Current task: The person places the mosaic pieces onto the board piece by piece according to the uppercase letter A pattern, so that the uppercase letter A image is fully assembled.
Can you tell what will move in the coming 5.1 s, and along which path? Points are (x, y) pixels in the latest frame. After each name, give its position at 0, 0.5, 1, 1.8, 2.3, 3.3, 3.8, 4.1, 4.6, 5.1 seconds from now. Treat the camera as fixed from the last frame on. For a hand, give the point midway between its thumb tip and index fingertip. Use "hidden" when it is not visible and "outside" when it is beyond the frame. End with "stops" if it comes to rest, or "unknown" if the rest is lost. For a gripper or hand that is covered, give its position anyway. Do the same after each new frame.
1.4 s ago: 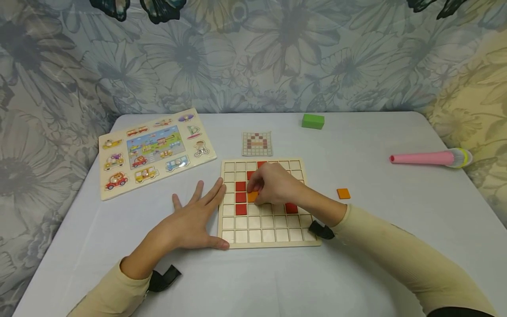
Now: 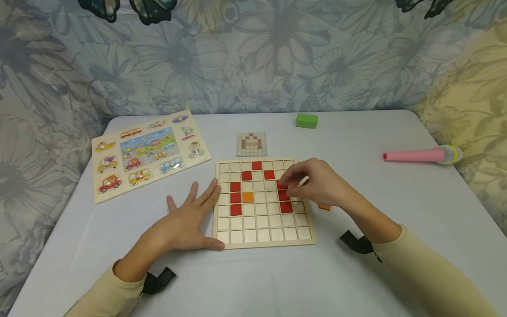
orange square mosaic tile: (324, 207) (324, 207) (324, 203) (325, 203) (319, 199) (285, 194) (270, 196) (264, 196) stops
right hand: (293, 190) (320, 197) (330, 204) (331, 206) (326, 201) (291, 197) (276, 198) (270, 200) stops

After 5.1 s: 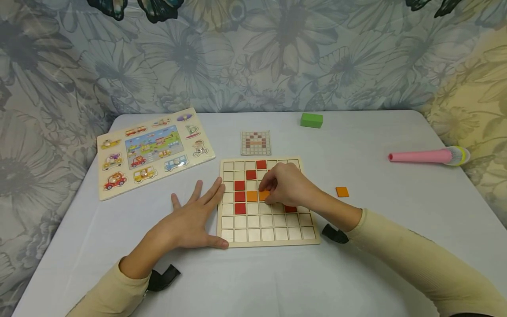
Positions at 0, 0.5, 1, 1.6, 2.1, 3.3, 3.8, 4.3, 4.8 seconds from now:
orange square mosaic tile: (342, 192) (342, 192) (342, 192) (342, 191) (341, 191) (342, 191) (337, 188) (321, 186) (303, 187)
right hand: (271, 199) (271, 199) (285, 192) (324, 188) (345, 191) (350, 193) (346, 191) (329, 188) (309, 189)

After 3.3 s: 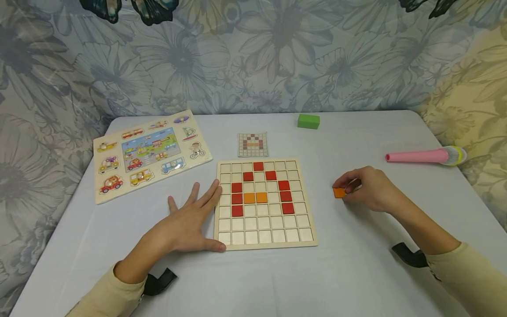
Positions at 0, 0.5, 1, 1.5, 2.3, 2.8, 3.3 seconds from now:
orange square mosaic tile: (339, 192) (334, 189) (318, 187) (300, 188) (279, 194) (275, 196) (273, 196)
right hand: (347, 194) (343, 191) (326, 189) (306, 190) (288, 197) (283, 199) (281, 200)

